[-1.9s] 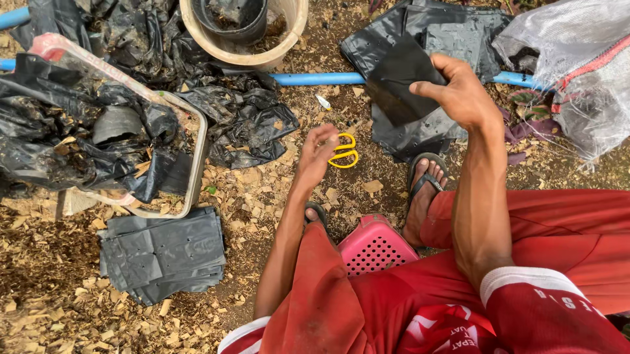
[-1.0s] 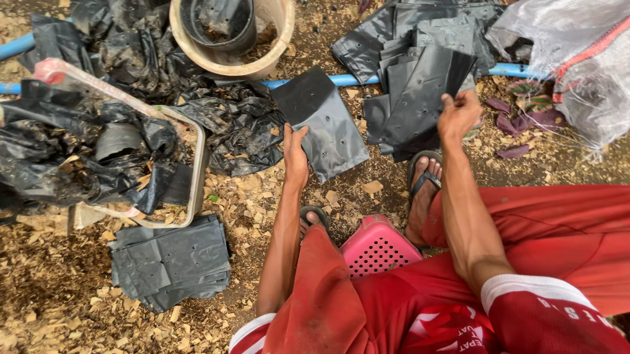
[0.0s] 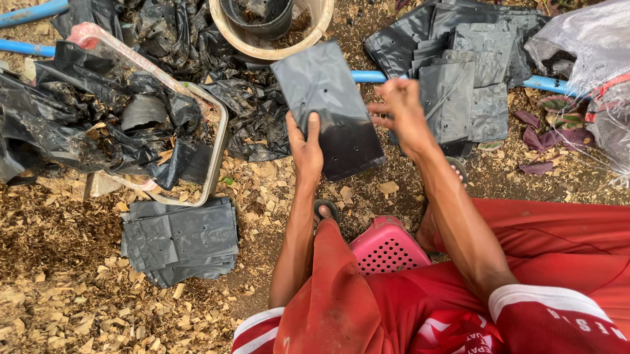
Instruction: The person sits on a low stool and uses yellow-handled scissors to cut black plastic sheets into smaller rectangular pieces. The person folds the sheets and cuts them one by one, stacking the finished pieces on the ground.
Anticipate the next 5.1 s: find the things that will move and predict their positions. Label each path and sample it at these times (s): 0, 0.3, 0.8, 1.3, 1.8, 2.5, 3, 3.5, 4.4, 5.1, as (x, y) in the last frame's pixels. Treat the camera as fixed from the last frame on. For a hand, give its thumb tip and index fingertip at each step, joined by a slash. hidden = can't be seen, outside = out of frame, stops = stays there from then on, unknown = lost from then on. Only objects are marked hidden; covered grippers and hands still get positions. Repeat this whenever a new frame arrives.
black plastic sheets: (328, 110) (341, 129) (354, 125) (353, 101) (357, 107) (352, 107) (350, 115) (348, 114) (339, 116) (339, 119)
left hand: (317, 117)/(305, 105) (330, 123)/(314, 107) (312, 125)/(335, 120) (307, 116)/(317, 129) (315, 118)/(318, 108) (320, 117)/(326, 104) (320, 121)/(327, 111) (318, 124)/(327, 116) (311, 124)/(321, 137) (308, 127)/(318, 141)
right hand: (384, 89)/(388, 85) (356, 112)/(363, 92) (373, 114)/(373, 107) (394, 87)/(389, 105) (391, 87)/(378, 105) (380, 92)/(372, 98) (380, 98)/(378, 91) (384, 96)/(383, 96) outside/(596, 283) (599, 344)/(616, 334)

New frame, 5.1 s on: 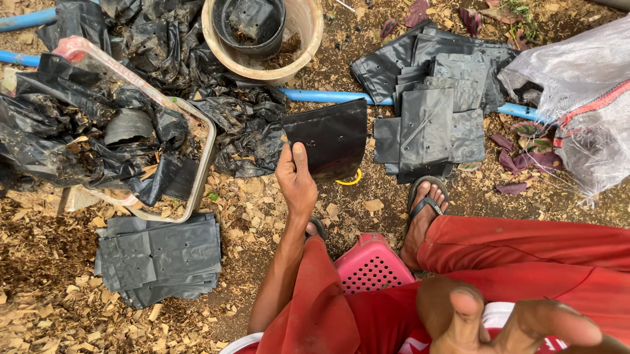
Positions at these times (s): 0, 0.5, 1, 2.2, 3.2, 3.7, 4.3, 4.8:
black plastic sheets: (328, 140) (348, 131) (354, 125) (354, 158) (350, 185) (346, 171) (340, 165) (323, 158)
left hand: (298, 147)/(307, 159) (306, 134)/(321, 129) (332, 133)/(330, 110) (336, 144)/(334, 134) (335, 158)/(351, 132) (338, 153)/(345, 119) (327, 145)/(340, 145) (317, 148)/(322, 140)
right hand: (570, 352)/(584, 341) (361, 146)/(365, 110) (367, 130)/(366, 115) (365, 142)/(361, 128) (371, 162)/(363, 151) (350, 155)/(356, 143) (342, 152)/(356, 148) (339, 161)/(341, 149)

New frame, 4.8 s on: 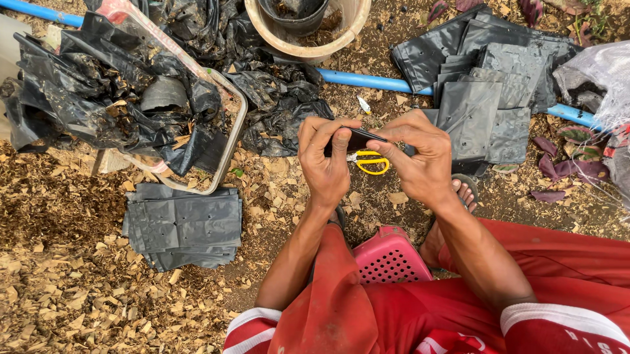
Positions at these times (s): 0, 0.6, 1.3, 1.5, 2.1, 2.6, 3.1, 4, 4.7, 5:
yellow-handled scissors: (368, 160) (368, 160) (364, 158) (374, 125) (378, 154) (380, 158) (379, 160) (384, 167) stops
black plastic sheets: (354, 141) (356, 136) (328, 142) (326, 138) (331, 143) (333, 146) (334, 149) (334, 137) (352, 127) (345, 118)
left hand: (350, 129)/(355, 121) (362, 133)/(358, 117) (327, 129)/(321, 128) (324, 124)/(321, 121) (331, 129)/(330, 126) (334, 133)/(332, 130) (337, 135)/(333, 132) (309, 119)/(324, 107) (357, 150)/(321, 124) (308, 142)/(330, 134)
right hand: (370, 146)/(374, 133) (380, 139)/(381, 124) (370, 167)/(372, 152) (363, 140)/(375, 122) (357, 170)/(382, 151) (368, 163)/(393, 157) (357, 170)/(382, 159) (366, 139)/(362, 140) (366, 139)/(371, 113) (381, 121)/(385, 95)

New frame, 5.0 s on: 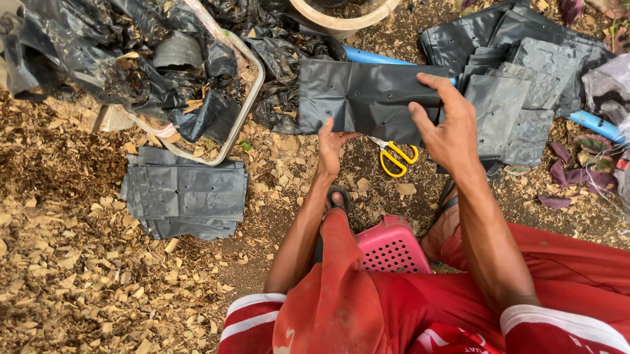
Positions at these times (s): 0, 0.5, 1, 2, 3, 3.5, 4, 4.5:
black plastic sheets: (372, 100) (231, 165) (204, 189) stops
black plastic sheets: hidden hidden (453, 138) (443, 95) (397, 128) (386, 105) (428, 118) (415, 112)
left hand: (328, 121)/(351, 116) (230, 184)/(227, 173) (223, 187)/(205, 188) (420, 114)/(418, 108) (382, 131)/(387, 121) (358, 104)/(363, 108) (366, 125)/(367, 92) (395, 98)/(392, 93)
right hand: (414, 107)/(424, 79) (369, 134)/(381, 88) (434, 121)/(446, 127) (462, 101)/(460, 99) (446, 124)/(458, 116) (386, 168)/(391, 139) (457, 108)/(455, 95) (438, 107)/(448, 81)

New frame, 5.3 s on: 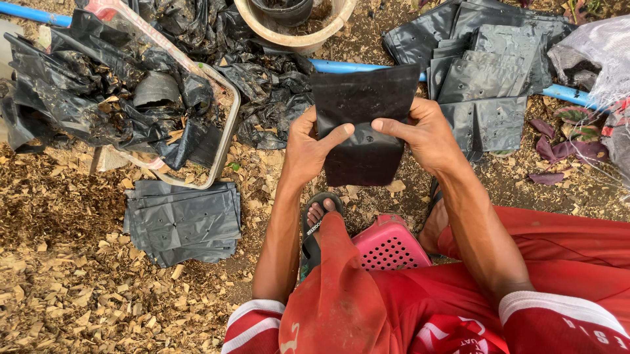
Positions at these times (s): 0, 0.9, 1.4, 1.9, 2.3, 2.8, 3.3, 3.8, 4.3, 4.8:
black plastic sheets: (364, 126) (369, 139) (362, 127) (360, 130) (367, 136) (368, 135) (373, 162) (367, 144) (369, 146) (353, 132)
left hand: (350, 128)/(347, 113) (341, 129)/(342, 94) (323, 109)/(338, 102) (330, 110)/(334, 104) (354, 123)/(349, 120) (351, 124)/(359, 121) (347, 121)/(366, 130) (349, 121)/(364, 90) (359, 129)/(376, 101) (337, 116)/(338, 79)
right hand: (377, 125)/(374, 110) (382, 122)/(384, 116) (381, 110)/(382, 108) (374, 111)/(382, 105) (374, 126)/(375, 118) (380, 132)/(377, 125) (395, 128)/(388, 124) (374, 119)/(376, 111) (370, 130)/(373, 126) (364, 147)/(351, 118)

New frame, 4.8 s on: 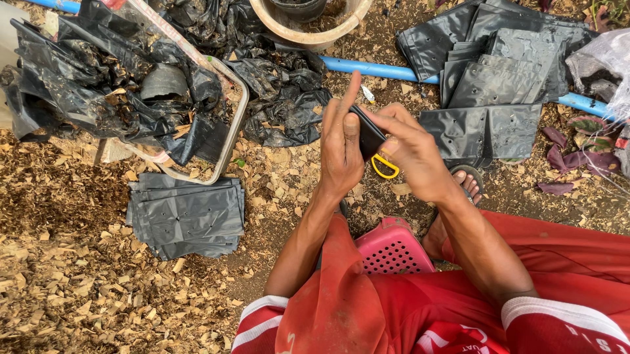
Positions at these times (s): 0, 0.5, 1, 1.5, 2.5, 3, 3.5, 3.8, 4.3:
yellow-handled scissors: (384, 164) (384, 164) (382, 156) (375, 124) (388, 173) (391, 169) (393, 157) (392, 139) (386, 133)
black plastic sheets: (367, 132) (359, 128) (342, 139) (337, 142) (338, 158) (340, 156) (343, 143) (345, 132) (343, 135)
left hand: (352, 115)/(354, 76) (356, 117)/(359, 110) (344, 117)/(340, 116) (344, 136)/(327, 127) (347, 151)/(334, 140) (345, 152)/(335, 140) (353, 130)/(344, 124) (353, 109)/(348, 107) (355, 99)/(353, 103)
right hand: (377, 148)/(365, 117) (369, 132)/(367, 124) (378, 167)/(388, 146) (371, 137)/(374, 120) (365, 206)/(389, 163) (364, 198)/(400, 163) (365, 180)/(401, 155) (367, 153)/(400, 143) (364, 134)/(386, 142)

